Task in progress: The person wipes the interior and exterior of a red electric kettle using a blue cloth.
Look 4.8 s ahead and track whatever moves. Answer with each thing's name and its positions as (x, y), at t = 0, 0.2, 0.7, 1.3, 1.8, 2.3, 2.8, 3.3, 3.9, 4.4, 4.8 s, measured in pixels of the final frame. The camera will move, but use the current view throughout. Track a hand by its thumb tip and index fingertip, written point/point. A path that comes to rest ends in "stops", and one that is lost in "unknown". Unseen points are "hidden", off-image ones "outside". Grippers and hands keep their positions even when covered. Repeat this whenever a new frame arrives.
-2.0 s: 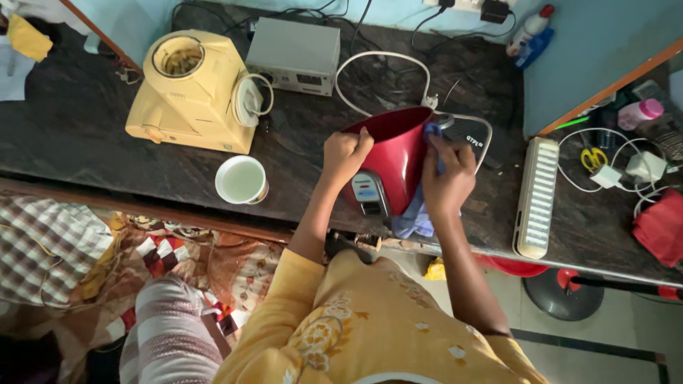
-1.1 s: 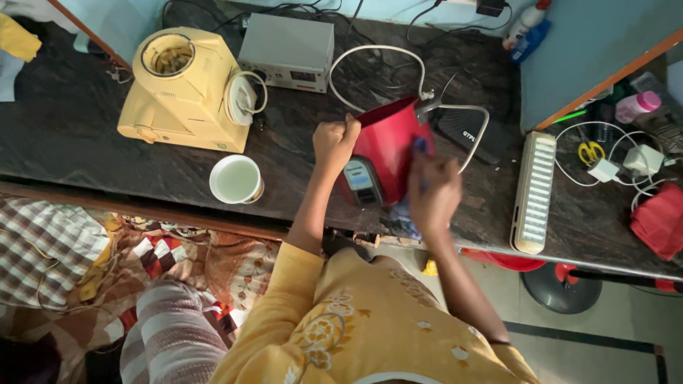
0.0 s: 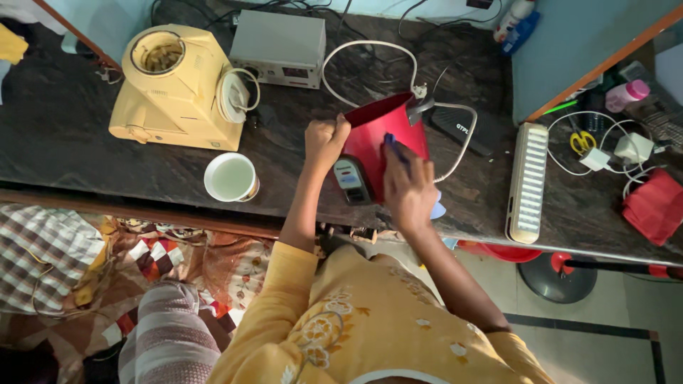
blue cloth: (411, 176) (408, 189) (424, 181) (396, 179) (433, 188) (422, 195) (452, 200) (414, 141) (416, 211) (395, 185) (410, 207)
left hand: (344, 116)/(341, 135) (345, 118)/(342, 138) (344, 119)/(340, 141) (339, 111)/(336, 132) (343, 114)/(340, 136) (341, 108)/(339, 132) (340, 108)/(337, 128) (355, 106)/(352, 128) (355, 103)/(352, 126) (358, 101)/(357, 123) (373, 100)/(365, 124)
right hand: (393, 167)/(389, 145) (417, 140)/(414, 121) (433, 117)/(431, 107) (386, 184)/(380, 164) (432, 128)/(435, 131) (380, 195)/(367, 173) (490, 185)/(494, 164) (410, 171)/(415, 135) (414, 212)/(408, 185) (393, 197)/(392, 162) (402, 190)/(409, 165)

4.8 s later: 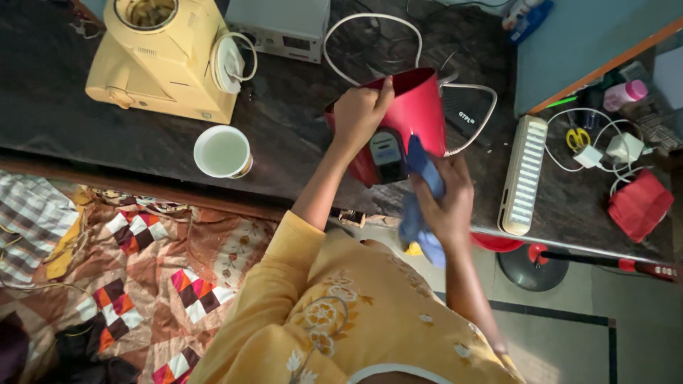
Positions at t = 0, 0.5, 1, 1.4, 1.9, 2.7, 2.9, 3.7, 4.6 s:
red electric kettle: (393, 124) (392, 121) (379, 129) (385, 137) (389, 143) (388, 139) (388, 139) (371, 136) (359, 128)
blue cloth: (423, 201) (411, 158) (414, 142) (408, 174) (426, 202) (415, 179) (420, 182) (411, 189) (380, 160)
left hand: (391, 82)/(379, 107) (382, 115)/(366, 119) (392, 119)/(379, 133) (393, 108)/(379, 128) (396, 111)/(381, 128) (370, 153)/(351, 147) (374, 158)/(350, 158) (385, 176)/(367, 166) (367, 133)/(354, 141)
right hand: (416, 182)/(425, 156) (405, 150)/(416, 126) (403, 150)/(412, 120) (399, 191)/(399, 155) (429, 215)/(435, 188) (410, 189)/(417, 159) (416, 193)/(424, 165) (417, 191)/(425, 169) (368, 175)/(379, 149)

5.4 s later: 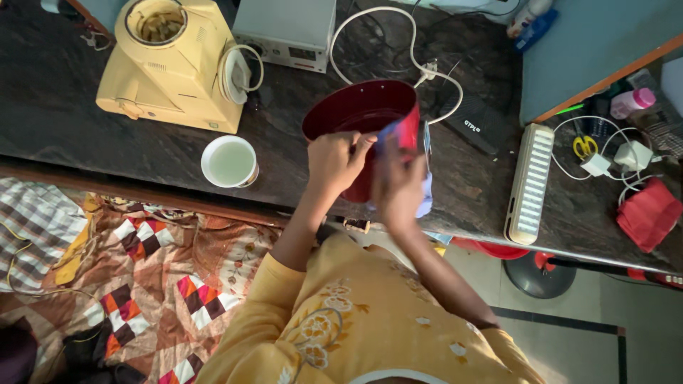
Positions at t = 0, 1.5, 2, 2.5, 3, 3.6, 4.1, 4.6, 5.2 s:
blue cloth: (406, 165) (403, 172) (415, 180) (414, 194) (413, 154) (406, 155) (390, 187) (406, 172) (402, 176)
left hand: (374, 136)/(359, 150) (369, 130)/(364, 139) (371, 129)/(362, 148) (365, 127)/(367, 136) (368, 127)/(363, 145) (371, 133)/(364, 143) (366, 126)/(357, 143) (369, 122)/(354, 146) (365, 122)/(352, 146)
right hand: (384, 166)/(391, 138) (374, 163)/(372, 145) (413, 175)/(414, 159) (366, 196)/(358, 176) (413, 151)/(417, 133) (413, 139)/(417, 122) (368, 189)/(360, 171) (413, 165)/(416, 146) (407, 138)/(417, 117)

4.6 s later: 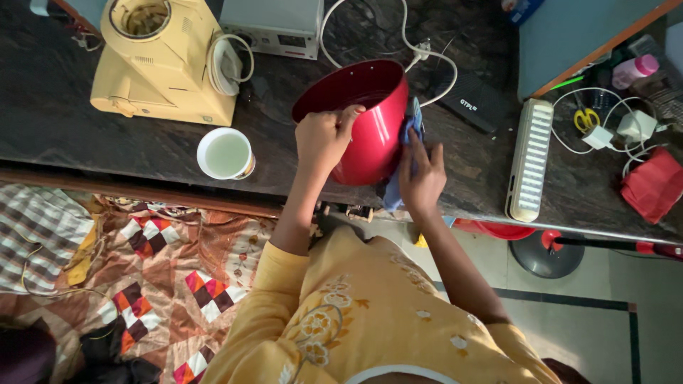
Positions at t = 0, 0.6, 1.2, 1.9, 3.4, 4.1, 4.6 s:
blue cloth: (403, 158) (399, 162) (401, 187) (389, 162) (393, 182) (404, 170) (406, 153)
left hand: (362, 107)/(348, 133) (359, 108)/(347, 133) (355, 108)/(350, 132) (355, 110)/(345, 131) (355, 109)/(354, 127) (392, 118)/(373, 118) (390, 104)/(368, 122)
right hand: (410, 150)/(413, 130) (402, 123)/(413, 100) (363, 195)/(351, 180) (363, 158)/(359, 137) (361, 191)/(354, 175) (412, 137)/(417, 124) (407, 152)/(410, 138)

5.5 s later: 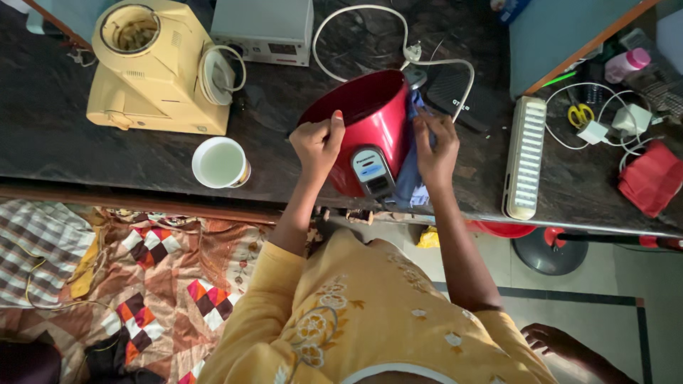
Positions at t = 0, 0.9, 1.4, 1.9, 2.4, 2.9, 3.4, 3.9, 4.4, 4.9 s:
red electric kettle: (360, 132) (356, 130) (355, 130) (362, 130) (360, 131) (361, 129) (356, 129) (345, 123) (340, 122) (357, 118)
blue cloth: (413, 169) (410, 166) (392, 151) (384, 166) (406, 182) (390, 176) (403, 179) (381, 185) (383, 196) (386, 195)
left hand: (337, 112)/(331, 137) (354, 116)/(330, 130) (367, 105)/(340, 125) (366, 101)/(338, 123) (366, 107)/(340, 126) (363, 108)/(337, 126) (360, 129)/(324, 132) (348, 145)/(309, 144) (413, 128)/(384, 124) (406, 137)/(382, 129)
right hand: (417, 119)/(418, 105) (411, 110)/(413, 96) (392, 139)/(394, 126) (379, 167)/(382, 148) (418, 139)/(419, 128) (364, 170)/(360, 153) (412, 127)/(413, 119) (381, 165)/(392, 144) (371, 181)/(376, 167) (383, 176)/(385, 165)

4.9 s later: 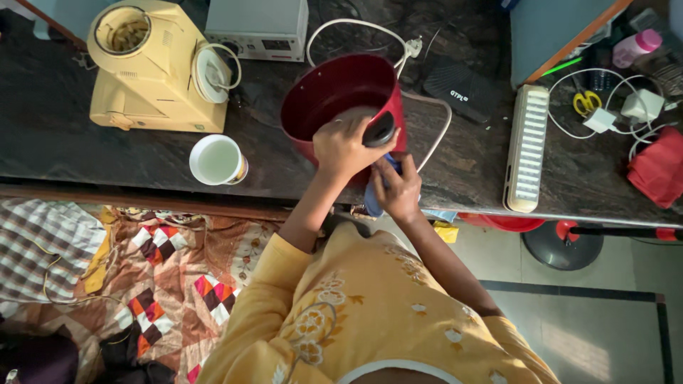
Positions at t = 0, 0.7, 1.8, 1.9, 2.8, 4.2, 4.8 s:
red electric kettle: (344, 113) (344, 107) (340, 108) (335, 108) (363, 122) (369, 118) (363, 109)
blue cloth: (378, 189) (388, 179) (432, 199) (431, 205) (455, 219) (454, 212) (412, 191)
left hand: (393, 130)/(369, 123) (375, 153)/(350, 148) (361, 147)/(336, 143) (353, 144)/(328, 143) (388, 189)/(362, 175) (355, 119)/(351, 129) (340, 110)/(346, 123)
right hand: (375, 170)/(376, 158) (405, 140)/(413, 130) (445, 149)/(452, 141) (449, 168)/(456, 156) (484, 199)/(480, 183) (494, 182)/(477, 168) (352, 158)/(351, 118)

